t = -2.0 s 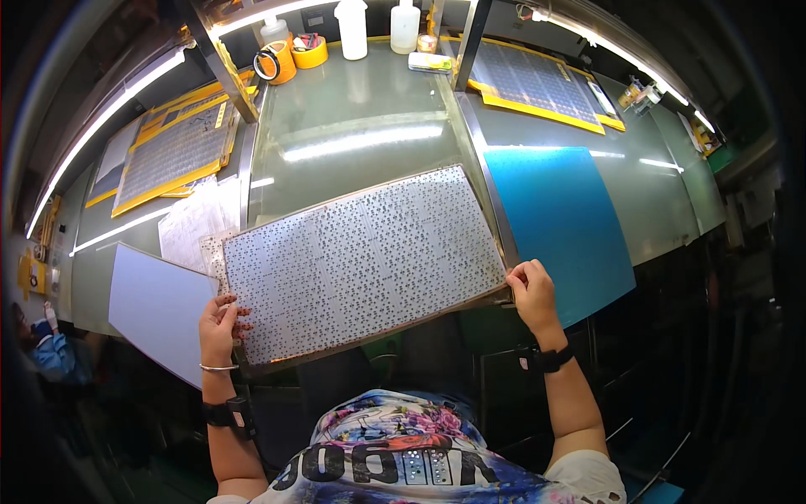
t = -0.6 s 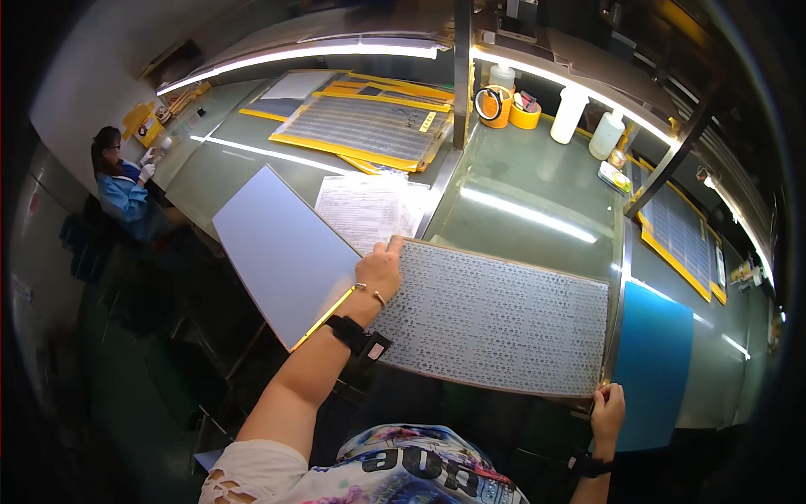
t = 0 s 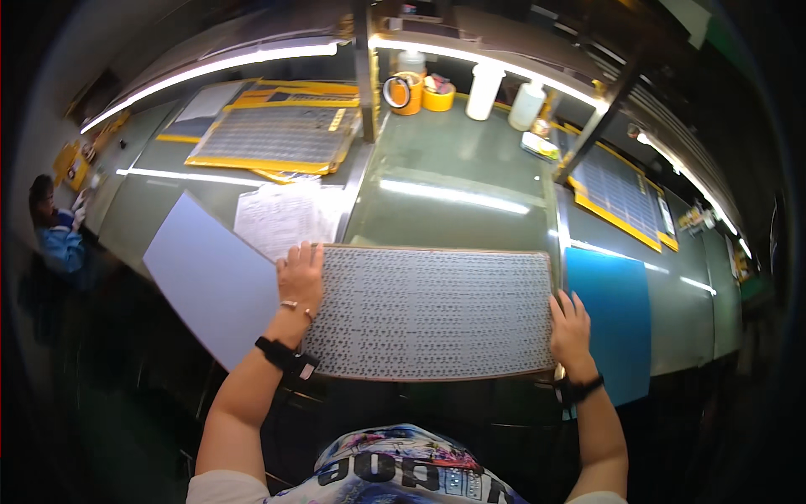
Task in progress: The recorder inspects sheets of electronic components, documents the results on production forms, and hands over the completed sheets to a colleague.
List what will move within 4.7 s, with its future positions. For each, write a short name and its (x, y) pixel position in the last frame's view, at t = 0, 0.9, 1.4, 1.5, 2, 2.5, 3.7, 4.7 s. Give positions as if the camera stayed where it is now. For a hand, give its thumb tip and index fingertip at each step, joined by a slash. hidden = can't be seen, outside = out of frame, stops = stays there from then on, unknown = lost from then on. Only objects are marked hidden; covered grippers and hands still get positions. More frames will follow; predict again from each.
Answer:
transparent film with bold dot pattern: (431, 315) (432, 318) (415, 319) (412, 319) hidden hidden hidden hidden
white copper-edged panel: (431, 315) (431, 315) (422, 313) (420, 313) (451, 261) (441, 296) stops
transparent film with fine circuit pattern: hidden hidden hidden hidden hidden hidden (165, 278) (423, 322)
white copper-edged panel: (212, 277) (212, 277) (212, 277) (212, 277) (226, 276) (222, 263) (225, 288) (211, 289)
left hand: (315, 268)/(318, 247) (329, 313)/(301, 283) (308, 356)/(314, 364) (306, 356)/(312, 364) (216, 342)/(236, 344) (225, 347)/(230, 336) (223, 327)/(233, 321) (270, 357)/(283, 344)
right hand: (559, 322)/(555, 297) (552, 394)/(559, 367) (466, 375)/(458, 352) (470, 372)/(458, 353) (537, 227)/(538, 215) (342, 276)/(335, 261) (199, 260)/(194, 263) (522, 404)/(519, 403)

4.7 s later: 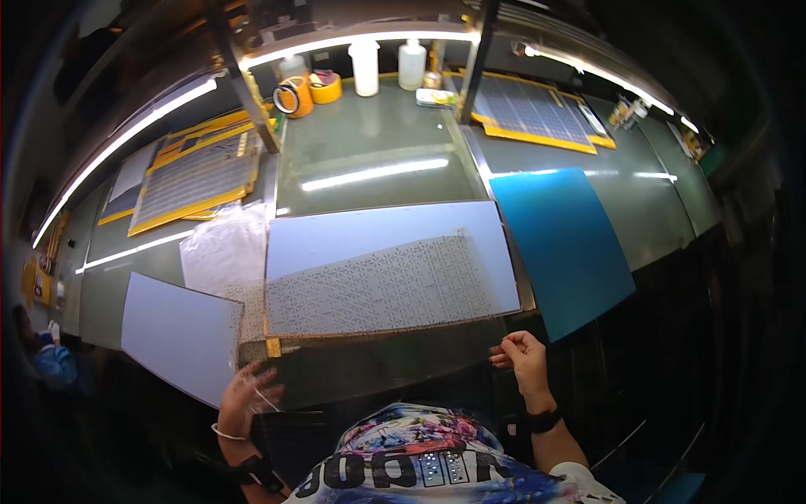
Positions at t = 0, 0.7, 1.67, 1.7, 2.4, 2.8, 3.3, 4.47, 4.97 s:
white copper-edged panel: (390, 267) (390, 267) (390, 267) (390, 267) (387, 272) (386, 273) (386, 273) (405, 263) outside
transparent film with fine circuit pattern: (371, 296) (398, 273) (382, 274) (382, 274) (386, 272) (386, 271) (388, 276) (404, 263) outside
white copper-edged panel: (179, 334) (179, 334) (179, 334) (179, 334) (179, 334) (179, 334) (179, 334) (186, 332) (168, 347)
left hand: (248, 379)/(259, 365) (263, 329)/(261, 323) (270, 330)/(266, 329) (273, 329)/(269, 328) (282, 328)/(269, 315) (282, 334)/(286, 311) (303, 282)/(286, 257) (185, 377)/(195, 374) (186, 382)/(187, 376)
right hand: (505, 342)/(502, 341) (521, 308)/(528, 310) (521, 307)/(527, 310) (522, 307)/(528, 310) (534, 303)/(536, 286) (502, 225)/(501, 205) (499, 231)/(498, 209) (540, 297)/(534, 282) (504, 86)/(512, 46)

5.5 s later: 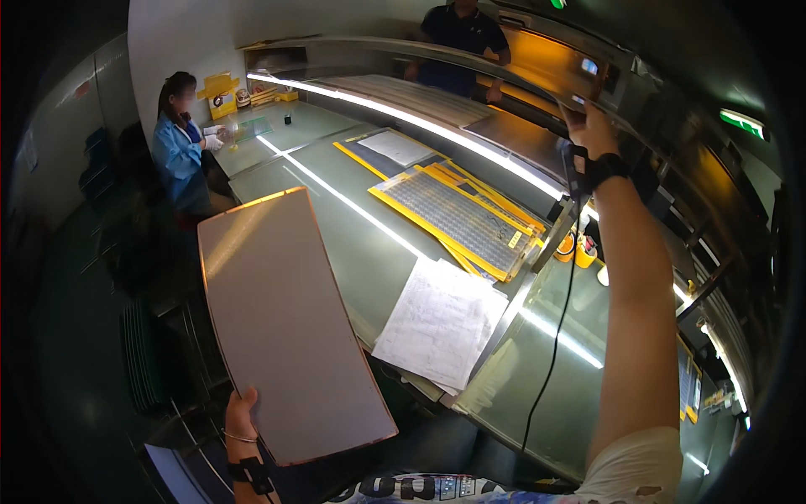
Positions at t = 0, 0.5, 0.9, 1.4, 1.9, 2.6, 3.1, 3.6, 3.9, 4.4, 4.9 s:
white copper-edged panel: (287, 328) (348, 301) (363, 288) (571, 370) (641, 392) (689, 420) hidden hidden hidden hidden hidden
stack of white paper forms: (438, 323) (448, 322) (492, 340) (620, 496) (592, 499) hidden hidden hidden hidden hidden hidden
left hand: (261, 383)/(266, 369) (296, 347)/(300, 339) (299, 348)/(299, 332) (503, 372)/(504, 358) (601, 383)/(594, 375) (684, 398)/(676, 407) unknown
right hand: (601, 100)/(601, 95) (478, 306)/(503, 286) (532, 332)/(536, 317) outside outside unknown

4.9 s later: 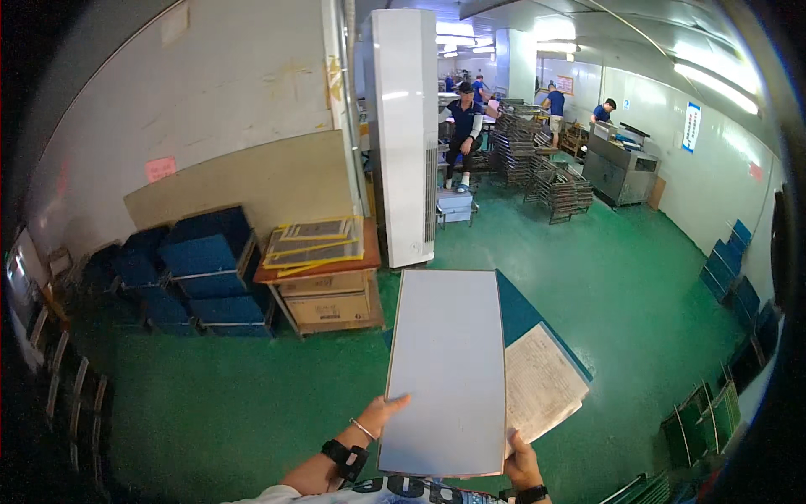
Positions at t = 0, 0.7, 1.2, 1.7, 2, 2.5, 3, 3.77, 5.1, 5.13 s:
white copper-edged panel: (446, 372) (507, 257) (500, 217) (479, 191) (481, 186) (469, 170) (459, 161) (456, 150) stops
stack of white paper forms: (542, 382) (564, 264) (543, 218) (510, 184) (511, 180) (488, 161) (474, 153) (466, 147) stops
blue plastic sheet: (519, 315) (544, 236) (523, 201) (490, 177) (493, 178) (469, 157) (457, 147) (455, 132) stops
left hand: (409, 400)/(411, 399) (489, 264)/(482, 264) (490, 220)/(483, 221) (471, 193)/(467, 199) (473, 184)/(472, 189) (464, 171)/(461, 175) (455, 165)/(454, 169) (458, 177)/(461, 182) (456, 167)/(459, 171) (455, 167)/(459, 171)
right hand: (513, 432)/(502, 425) (549, 292)/(544, 293) (538, 240)/(533, 241) (512, 199)/(509, 202) (511, 192)/(508, 195) (494, 170)/(491, 175) (482, 163)/(479, 166) (476, 154)/(472, 157) stops

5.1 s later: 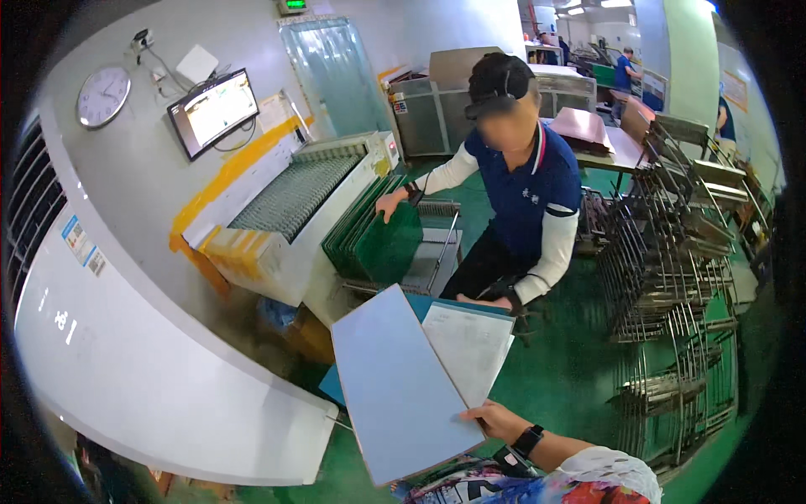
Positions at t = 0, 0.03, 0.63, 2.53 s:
white copper-edged panel: (401, 382) (402, 381) (403, 371) (492, 286)
stack of white paper forms: (469, 348) (469, 346) (476, 339) (533, 272)
blue plastic sheet: (422, 306) (422, 305) (427, 298) (424, 269)
left hand: (325, 457)/(350, 455) (324, 456)/(349, 454) (321, 460)/(347, 458) (355, 486)/(354, 480)
right hand: (463, 415)/(457, 408) (464, 416)/(457, 409) (465, 401)/(459, 394) (543, 320)/(538, 326)

